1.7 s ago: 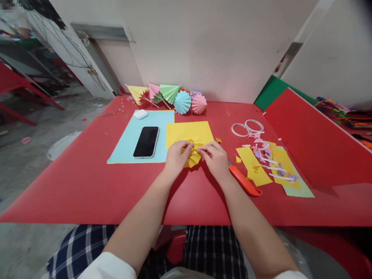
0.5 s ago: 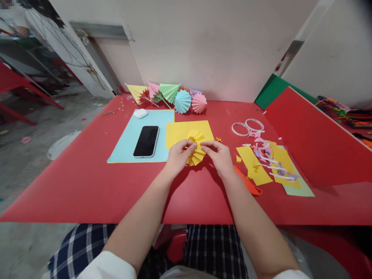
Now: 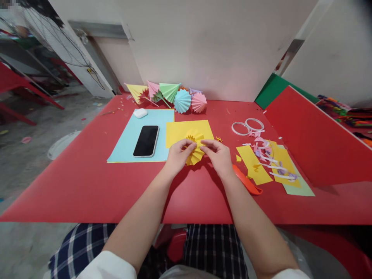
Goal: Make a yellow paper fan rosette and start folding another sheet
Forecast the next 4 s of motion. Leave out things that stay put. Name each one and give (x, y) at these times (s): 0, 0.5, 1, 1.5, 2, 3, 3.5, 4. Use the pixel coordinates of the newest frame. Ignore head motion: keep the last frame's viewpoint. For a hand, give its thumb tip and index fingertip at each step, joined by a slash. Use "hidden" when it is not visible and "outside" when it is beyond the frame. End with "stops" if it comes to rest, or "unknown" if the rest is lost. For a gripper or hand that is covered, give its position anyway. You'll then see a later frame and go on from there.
yellow pleated paper rosette: (194, 149) (193, 148) (195, 151) (195, 155) stops
right hand: (202, 147)/(201, 141) (203, 146)/(201, 143) (204, 145)/(201, 145) (203, 147)/(200, 147) (203, 147)/(200, 147) (201, 148)/(199, 149) stops

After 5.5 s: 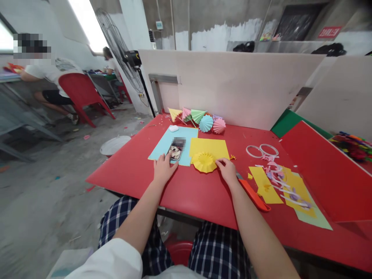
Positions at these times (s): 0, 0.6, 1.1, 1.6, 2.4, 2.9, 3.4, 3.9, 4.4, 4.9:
yellow pleated paper rosette: (205, 161) (205, 162) (205, 162) (205, 162) (213, 152) (212, 147) (210, 143) (207, 143) (217, 149) (219, 152)
left hand: (177, 162)/(171, 154) (177, 165)/(173, 156) (176, 164)/(170, 153) (177, 165)/(172, 154) (206, 154)/(207, 146) (200, 144)/(199, 139) (202, 141)/(195, 137) (206, 143)/(203, 140) (213, 151)/(209, 142) (213, 151)/(209, 144)
right hand: (217, 161)/(216, 163) (218, 162)/(217, 163) (218, 162)/(217, 163) (218, 162)/(217, 163) (224, 153)/(222, 154) (223, 147)/(222, 148) (221, 144)/(220, 145) (217, 149)/(216, 150) (231, 154)/(231, 153) (229, 153)/(228, 155)

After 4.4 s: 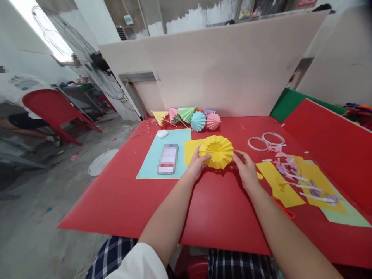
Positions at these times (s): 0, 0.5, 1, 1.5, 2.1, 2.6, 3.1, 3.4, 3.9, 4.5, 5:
yellow pleated paper rosette: (216, 151) (219, 155) (217, 151) (222, 151) (220, 155) (218, 157) (217, 160) (217, 161) (217, 162) (219, 168) (218, 168)
left hand: (211, 155)/(205, 144) (211, 155)/(206, 146) (207, 153)/(201, 146) (213, 159)/(205, 144) (220, 160)/(223, 156) (219, 158)/(220, 160) stops
right hand: (234, 156)/(234, 153) (232, 155)/(230, 156) (226, 160)/(230, 149) (236, 155)/(239, 154) (228, 159)/(222, 158) (226, 160)/(221, 159) (225, 160)/(224, 156) (225, 160)/(223, 155) (226, 159)/(222, 157) (226, 160)/(223, 159) (225, 160)/(223, 160)

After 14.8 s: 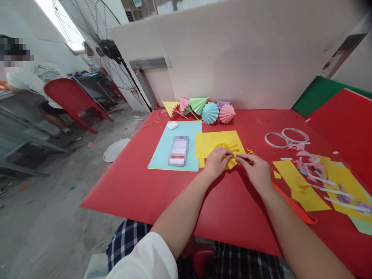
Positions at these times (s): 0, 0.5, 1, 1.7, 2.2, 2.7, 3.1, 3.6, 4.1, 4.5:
yellow pleated paper rosette: (227, 156) (228, 157) (229, 158) (229, 158) (230, 159) (231, 160) (229, 158) (230, 159) (231, 161) (231, 162)

